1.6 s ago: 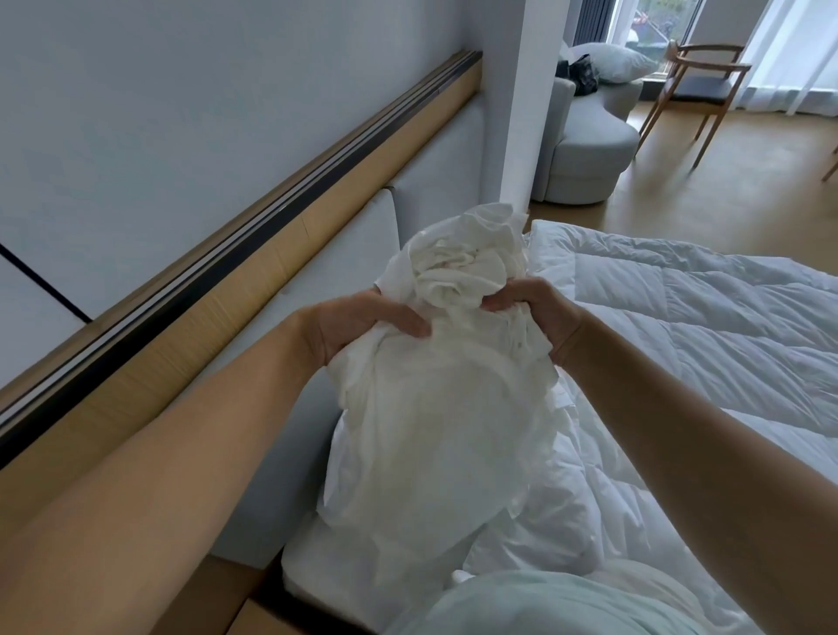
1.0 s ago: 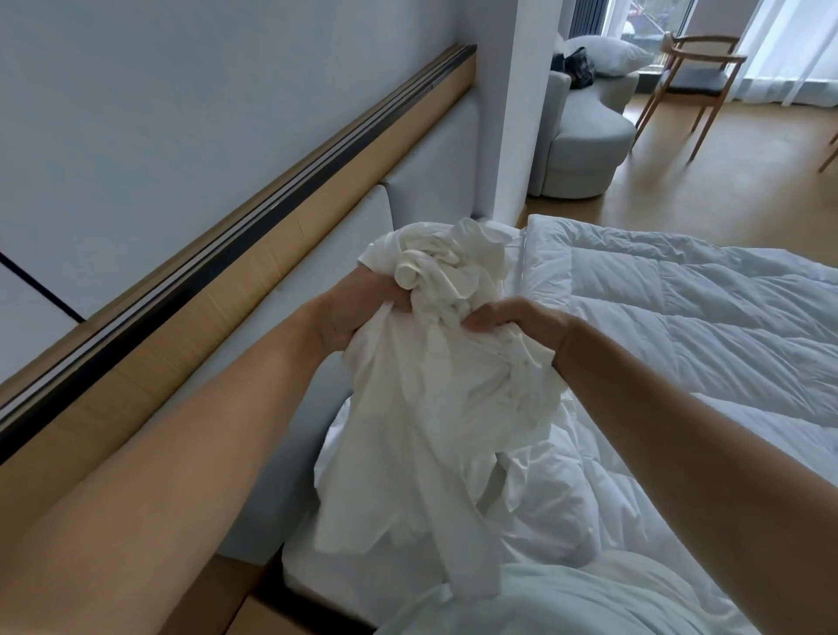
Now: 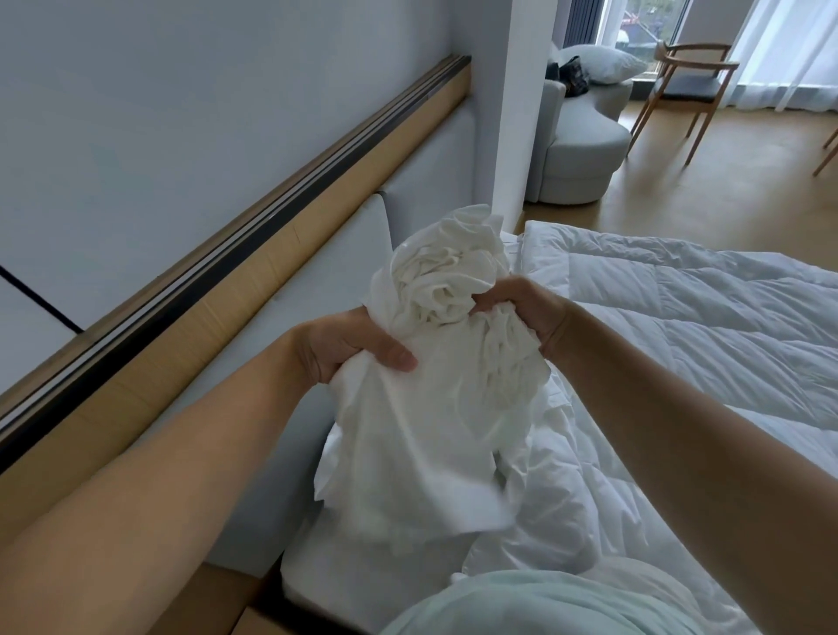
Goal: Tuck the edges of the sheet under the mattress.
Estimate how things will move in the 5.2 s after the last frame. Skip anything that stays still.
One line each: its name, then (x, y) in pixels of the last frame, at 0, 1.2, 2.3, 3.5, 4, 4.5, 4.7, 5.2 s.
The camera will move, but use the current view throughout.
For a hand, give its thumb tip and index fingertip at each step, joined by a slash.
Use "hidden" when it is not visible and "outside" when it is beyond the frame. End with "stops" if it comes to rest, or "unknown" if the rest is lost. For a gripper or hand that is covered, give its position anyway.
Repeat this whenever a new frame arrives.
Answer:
white sheet (duvet cover): (435, 380) (444, 386) (438, 388) (422, 408) (429, 421) (426, 409) (419, 399) (430, 403)
left hand: (414, 378)/(449, 337) (411, 375)/(444, 334) (402, 303)/(388, 315) (366, 353)/(375, 350) (408, 345)/(424, 366) (385, 370)/(393, 353) (360, 365)/(361, 345) (364, 359)/(369, 339)
right hand: (473, 309)/(438, 296) (482, 325)/(452, 303) (449, 348)/(441, 316) (451, 376)/(454, 370) (462, 386)/(449, 367) (429, 438)/(421, 409) (416, 458)/(421, 392) (361, 510)/(356, 517)

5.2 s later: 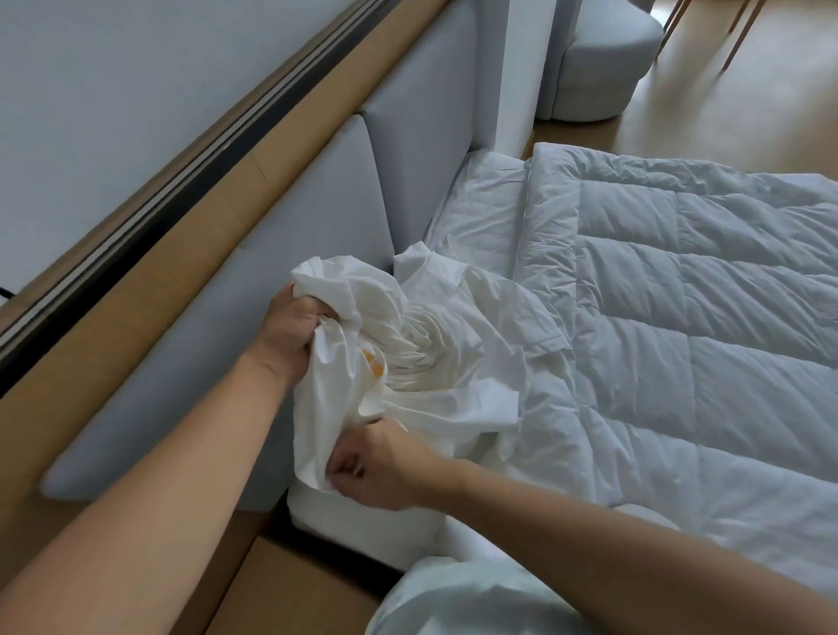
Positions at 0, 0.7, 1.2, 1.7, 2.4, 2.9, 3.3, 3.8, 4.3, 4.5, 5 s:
white sheet (duvet cover): (416, 360) (436, 386) (477, 445) (492, 487) (465, 443) (477, 436) (485, 433) (494, 428) (499, 425) (501, 422) (498, 416)
white quilted duvet: (687, 334) (687, 334) (697, 491) (805, 544) (804, 411) outside outside outside outside outside outside
left hand: (341, 315)/(348, 291) (378, 401)/(364, 338) (449, 511)/(421, 439) (444, 588)/(422, 500) (453, 479)/(450, 408) (491, 483)/(477, 401) (506, 486)/(490, 399) (536, 495)/(520, 404) (548, 496)/(526, 407) (540, 487)/(532, 415) (516, 462)/(546, 463)
right hand: (344, 472)/(340, 478) (357, 467)/(361, 453) outside/(451, 564) (567, 584)/(582, 583) (572, 498)/(585, 451) (619, 437)/(588, 422) (630, 442)/(620, 445) (591, 463)/(598, 459) (575, 448)/(565, 443) (565, 459)/(555, 455) (547, 459)/(549, 445)

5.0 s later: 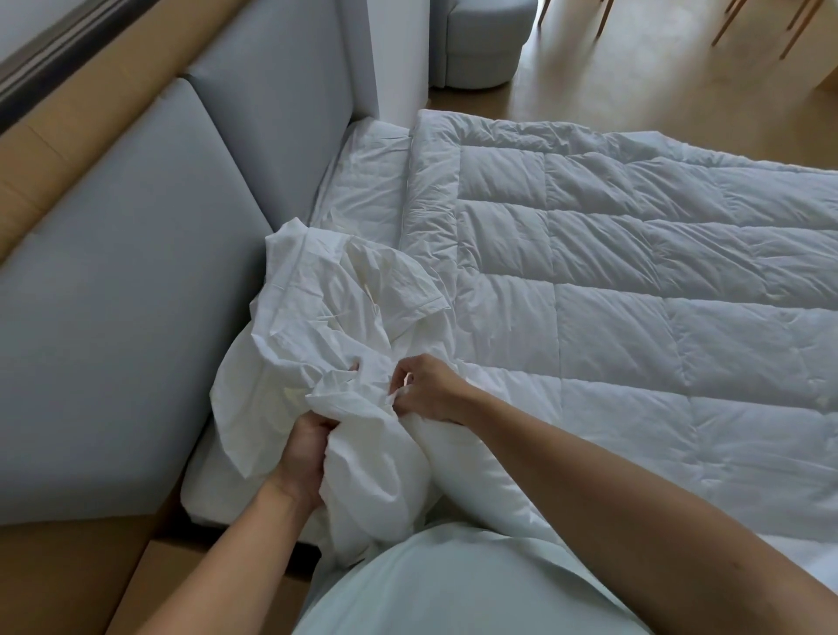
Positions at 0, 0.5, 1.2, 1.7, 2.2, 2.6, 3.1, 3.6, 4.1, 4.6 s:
white sheet (duvet cover): (340, 373) (336, 375) (334, 376) (328, 381) (341, 423) (370, 467) (373, 486) (434, 520) (432, 519) (448, 487)
white quilted duvet: (642, 321) (639, 322) (634, 318) (619, 320) (620, 370) (631, 430) (631, 471) (617, 465) (638, 475) (746, 411)
left hand: (355, 413)/(381, 408) (379, 420)/(375, 391) (360, 457)/(351, 393) (381, 450)/(361, 374) (328, 469)/(283, 420) (308, 540)/(307, 535) (350, 587)/(325, 587) (292, 612)/(290, 611) (287, 532)/(285, 531) (315, 473)/(287, 455)
right hand: (395, 406)/(396, 393) (398, 413)/(395, 416) (384, 430)/(382, 421) (400, 418)/(391, 416) (461, 473)/(470, 467) (472, 523)/(520, 528) (475, 599)/(484, 590) (657, 604)/(670, 617) (615, 613)/(638, 609) (641, 590)/(646, 596)

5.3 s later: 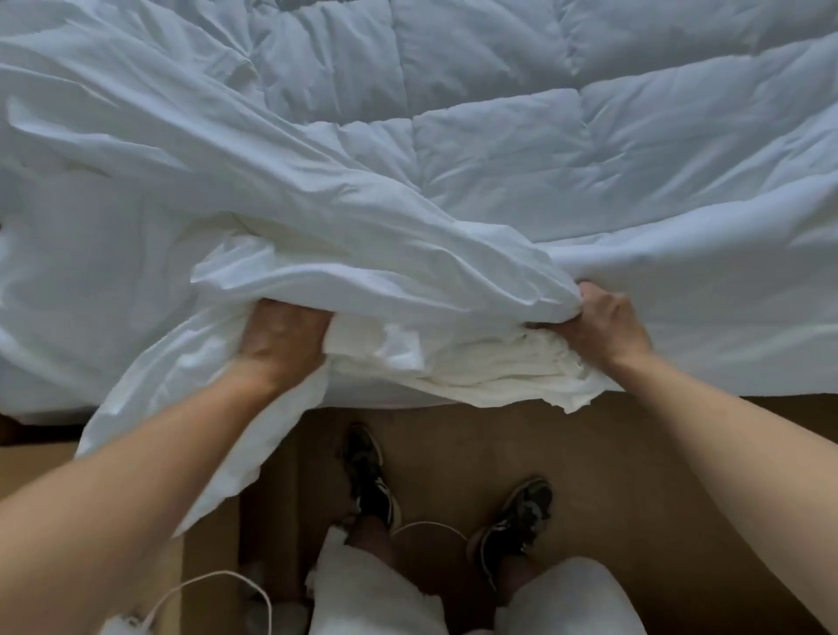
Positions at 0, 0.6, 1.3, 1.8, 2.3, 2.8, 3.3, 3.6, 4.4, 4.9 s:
white sheet (duvet cover): (308, 262) (390, 240) (439, 229) (424, 208) (405, 213) (404, 221) outside stops
left hand: (311, 336)/(323, 286) (552, 350)/(564, 272) (515, 313)/(496, 240) (504, 310)/(481, 276) (570, 348)/(524, 297) (546, 318)/(525, 302) (568, 183)/(558, 184) (729, 65)/(742, 74) unknown
right hand: (532, 312)/(563, 306) (642, 206)/(672, 216) (652, 293)/(662, 313) (771, 256)/(794, 282) (553, 214)/(576, 135) (541, 151)/(564, 115) (605, 158)/(600, 167) outside unknown

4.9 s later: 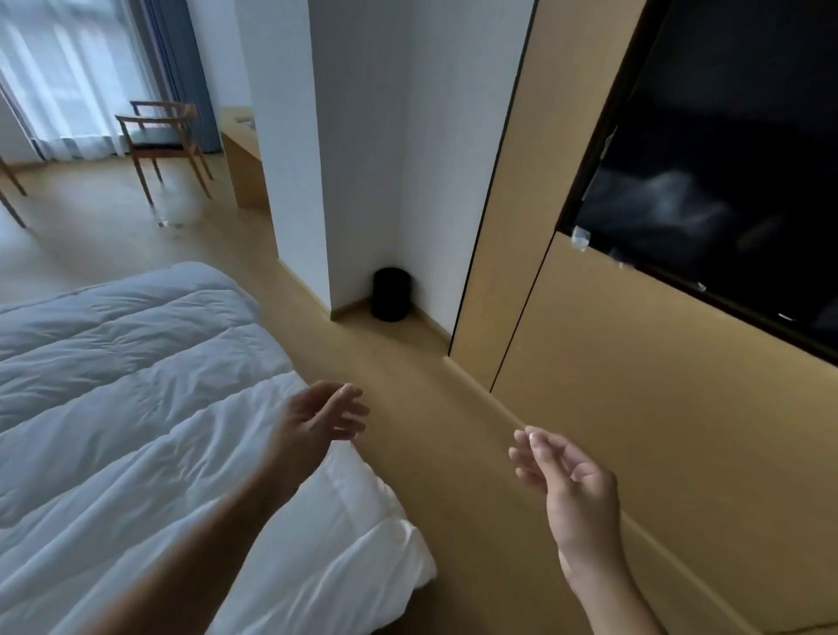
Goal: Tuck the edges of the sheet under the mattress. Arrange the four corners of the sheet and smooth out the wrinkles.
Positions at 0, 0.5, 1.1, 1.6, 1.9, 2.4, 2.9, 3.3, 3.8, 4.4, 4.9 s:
left hand: (348, 391)/(361, 399) (439, 265)/(440, 272) (317, 208)/(318, 215) (222, 159)/(224, 164) (187, 145)/(189, 144) (112, 109)/(113, 115) outside outside outside outside outside
right hand: (536, 441)/(525, 435) (544, 279)/(536, 279) (400, 194)/(395, 195) (295, 146)/(292, 149) (251, 124)/(247, 124) (187, 107)/(184, 107) (33, 83)/(31, 84) outside outside outside outside

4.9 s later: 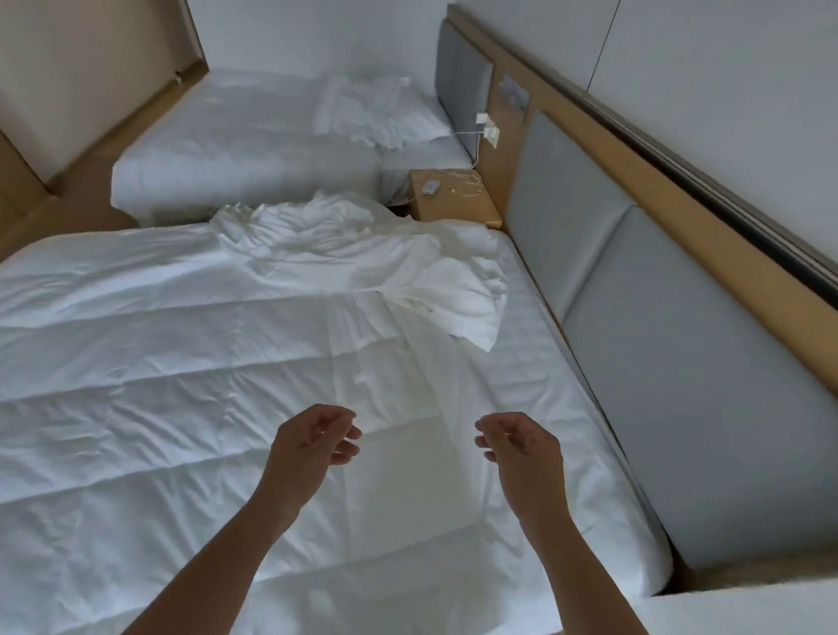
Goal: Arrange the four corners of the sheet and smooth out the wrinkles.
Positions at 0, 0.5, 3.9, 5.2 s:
white sheet (duvet cover): (367, 255) (367, 255) (411, 255) (403, 270)
white quilted duvet: (216, 419) (216, 419) (216, 419) (291, 328)
left hand: (344, 420)/(353, 421) (385, 356)/(387, 354) (442, 322)/(427, 316) (370, 328)/(357, 311)
right hand: (486, 424)/(480, 429) (422, 341)/(423, 340) (433, 294)/(431, 295) (396, 352)/(392, 342)

